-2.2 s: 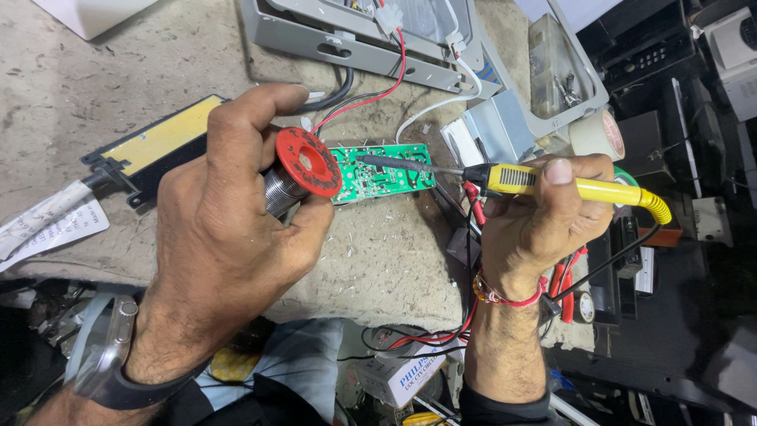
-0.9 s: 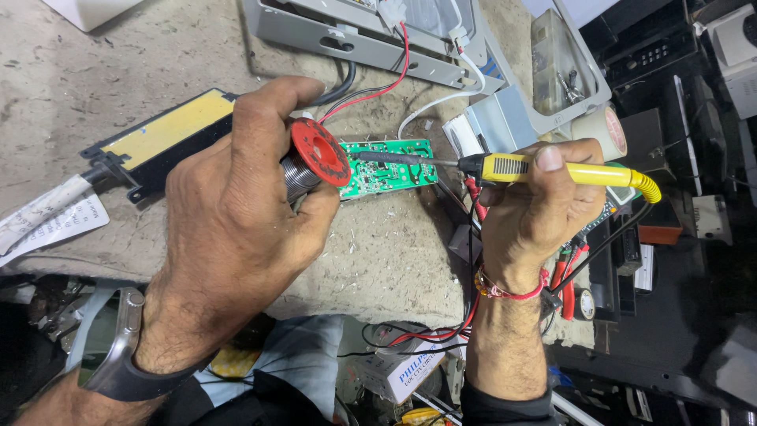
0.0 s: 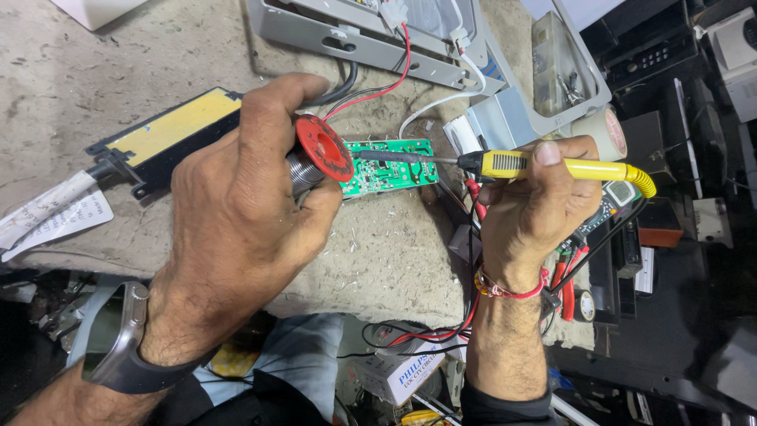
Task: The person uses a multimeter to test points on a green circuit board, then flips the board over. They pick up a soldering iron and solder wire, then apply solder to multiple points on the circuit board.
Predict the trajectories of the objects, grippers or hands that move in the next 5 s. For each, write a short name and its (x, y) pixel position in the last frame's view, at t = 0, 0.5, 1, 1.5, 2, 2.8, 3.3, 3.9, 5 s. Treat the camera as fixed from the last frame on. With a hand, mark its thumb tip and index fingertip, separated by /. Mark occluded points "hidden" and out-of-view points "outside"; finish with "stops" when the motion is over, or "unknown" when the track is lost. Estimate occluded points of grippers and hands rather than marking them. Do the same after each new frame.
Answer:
red spool of solder wire: (315, 156) (300, 155) (297, 155) (298, 155) (297, 155) (305, 155) (313, 152) (313, 150) (306, 149)
yellow soldering iron: (511, 164) (510, 163) (509, 162) (510, 164) (510, 164) (507, 158) (504, 151) stops
left hand: (330, 187)/(305, 84) (325, 177)/(287, 74) (322, 174)/(284, 75) (323, 176)/(286, 77) (322, 176)/(282, 82) (323, 180)/(289, 79) (326, 180)/(304, 78) (326, 177)/(305, 78) (319, 172)/(293, 72)
right hand: (553, 148)/(542, 166) (551, 148)/(541, 166) (551, 148)/(536, 171) (553, 149)/(542, 166) (553, 148)/(544, 165) (554, 143)/(543, 161) (544, 134)/(534, 151) stops

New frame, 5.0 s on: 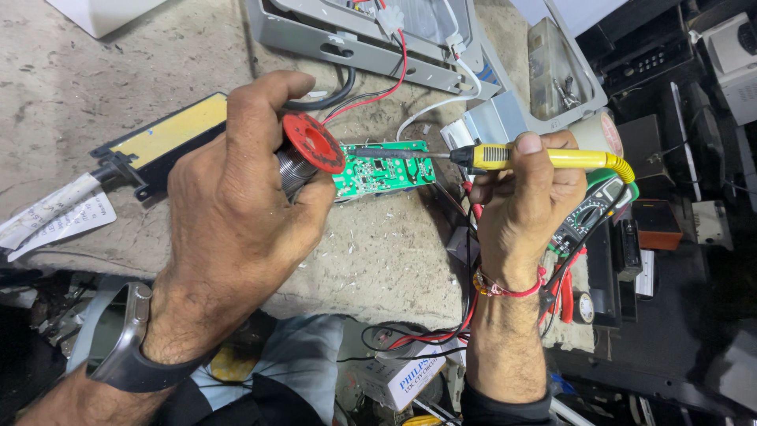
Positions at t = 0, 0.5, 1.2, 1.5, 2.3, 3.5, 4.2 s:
red spool of solder wire: (306, 153) (299, 151) (295, 150) (298, 152) (297, 155) (288, 157) (286, 156)
yellow soldering iron: (498, 156) (502, 139) (506, 129) (507, 131) (507, 135) (514, 136) (531, 135)
left hand: (319, 175)/(293, 79) (315, 174)/(280, 85) (314, 175)/(274, 83) (319, 173)/(282, 81) (315, 175)/(280, 80) (314, 171)/(264, 77) (319, 173)/(257, 82)
right hand: (536, 140)/(525, 152) (532, 112)/(532, 138) (540, 102)/(533, 128) (542, 105)/(535, 129) (541, 106)/(532, 135) (557, 110)/(541, 139) (574, 110)/(554, 143)

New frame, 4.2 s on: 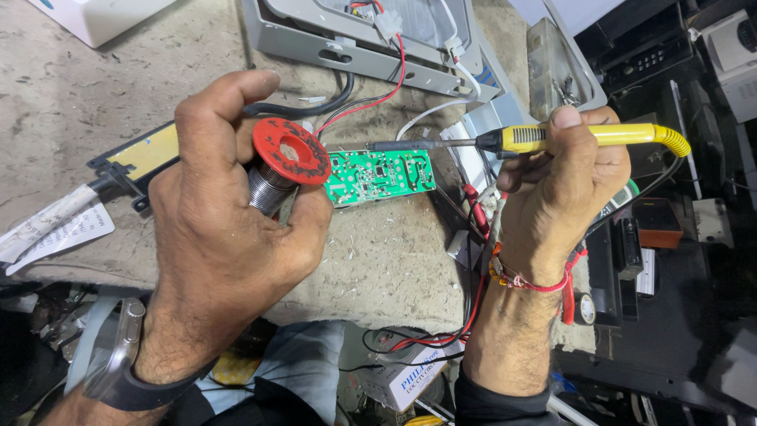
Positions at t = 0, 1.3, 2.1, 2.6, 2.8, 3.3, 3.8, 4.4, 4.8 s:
red spool of solder wire: (283, 162) (289, 166) (293, 167) (293, 166) (293, 167) (295, 166) (462, 259) (583, 241) (569, 195)
yellow soldering iron: (531, 138) (523, 141) (509, 141) (512, 139) (509, 140) (526, 138) outside outside outside
left hand: (317, 178)/(252, 88) (316, 185)/(262, 83) (311, 188)/(265, 85) (314, 188)/(267, 86) (314, 188)/(267, 87) (315, 188)/(270, 88) (488, 268)/(508, 203) (558, 233)/(606, 210) (560, 206)/(583, 179)
right hand: (574, 113)/(555, 146) (563, 114)/(552, 138) (549, 114)/(542, 140) (550, 115)/(544, 141) (547, 115)/(541, 142) (570, 113)/(560, 135) outside outside outside

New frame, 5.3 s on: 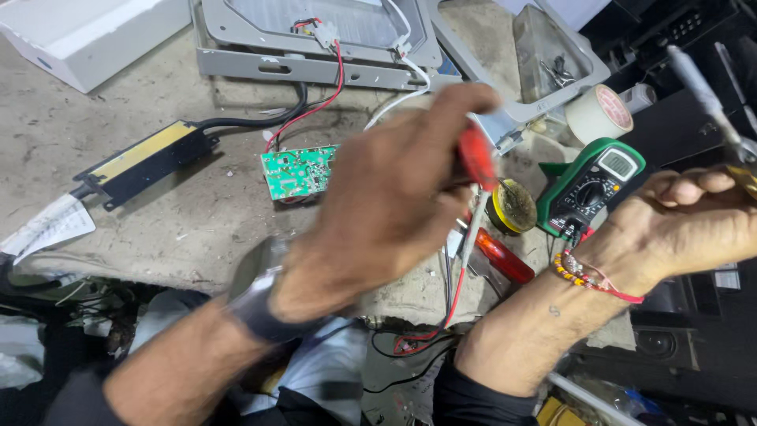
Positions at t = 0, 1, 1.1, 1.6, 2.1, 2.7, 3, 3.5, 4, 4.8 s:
red spool of solder wire: (471, 160) (234, 143) (236, 144) (241, 144) (240, 143) (230, 142) (235, 141) (238, 144) stops
yellow soldering iron: (739, 160) (437, 126) (435, 127) (430, 127) (429, 128) (433, 126) (430, 126) (426, 121) stops
left hand: (437, 183)/(463, 109) (258, 148)/(214, 100) (257, 151)/(216, 102) (261, 155)/(221, 98) (261, 153)/(221, 100) (259, 144)/(213, 94) (257, 148)/(213, 97) (259, 151)/(217, 99) (261, 154)/(218, 100) (263, 154)/(223, 103)
right hand: outside/(735, 179) (465, 97)/(465, 119) (463, 97)/(463, 119) (456, 97)/(459, 120) (456, 99)/(458, 122) (464, 98)/(463, 122) (460, 97)/(460, 120) (449, 90)/(441, 119) stops

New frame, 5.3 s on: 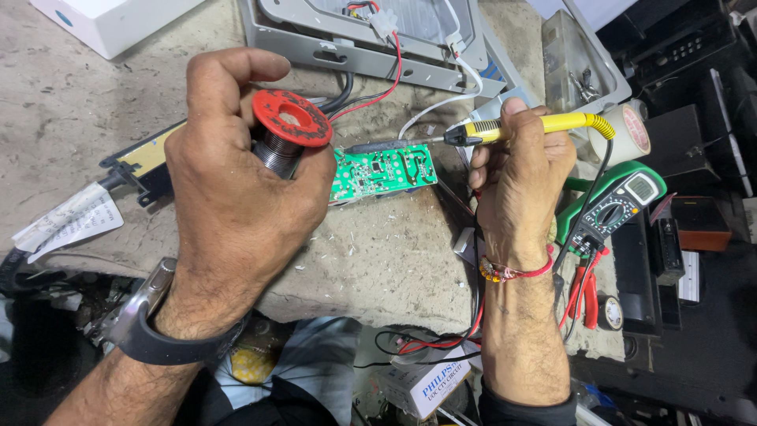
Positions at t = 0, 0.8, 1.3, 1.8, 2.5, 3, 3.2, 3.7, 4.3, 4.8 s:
red spool of solder wire: (286, 131) (306, 138) (286, 133) (279, 134) (270, 138) stops
yellow soldering iron: (487, 130) (491, 130) (490, 131) (489, 130) (487, 131) (508, 129) (519, 127) (515, 128) stops
left hand: (312, 135)/(270, 76) (320, 157)/(288, 81) (310, 136)/(268, 80) (307, 132)/(257, 81) (308, 139)/(248, 85) (306, 142)/(257, 94) (307, 140)/(261, 93) (310, 142)/(262, 90) (303, 147)/(243, 78) (307, 153)/(257, 83)
right hand: (519, 102)/(510, 126) (523, 102)/(512, 123) (522, 104)/(511, 125) (520, 103)/(509, 124) (521, 104)/(508, 126) (543, 101)/(532, 129) (562, 100)/(546, 128) (554, 101)/(542, 133) stops

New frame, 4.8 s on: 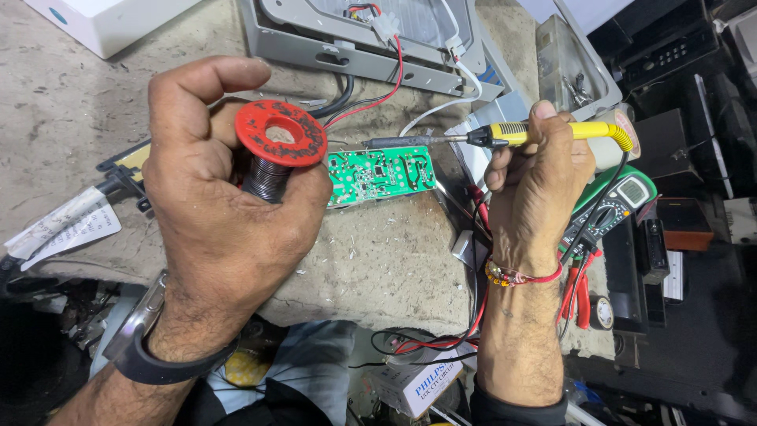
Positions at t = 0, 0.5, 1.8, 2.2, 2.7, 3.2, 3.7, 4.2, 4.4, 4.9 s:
red spool of solder wire: (276, 146) (277, 148) (290, 151) (292, 148) (293, 149) (280, 164) (274, 162) (271, 165) (259, 164) (288, 178)
yellow soldering iron: (513, 133) (513, 134) (499, 137) (496, 136) (508, 136) (517, 144) (509, 147) (542, 142) (542, 140) (509, 146)
left hand: (310, 157)/(261, 85) (314, 155)/(263, 84) (318, 154)/(281, 88) (317, 157)/(283, 87) (320, 155)/(283, 89) (314, 163)/(263, 100) (309, 166)/(260, 104) (316, 169)/(260, 108) (312, 166)/(254, 102) (318, 185)/(273, 117)
right hand: (553, 107)/(542, 135) (551, 109)/(543, 136) (534, 110)/(525, 132) (534, 111)/(525, 133) (547, 110)/(538, 137) (556, 115)/(548, 139) (546, 119)/(544, 141) (581, 117)/(568, 129) (582, 120)/(574, 132) (546, 120)/(541, 142)

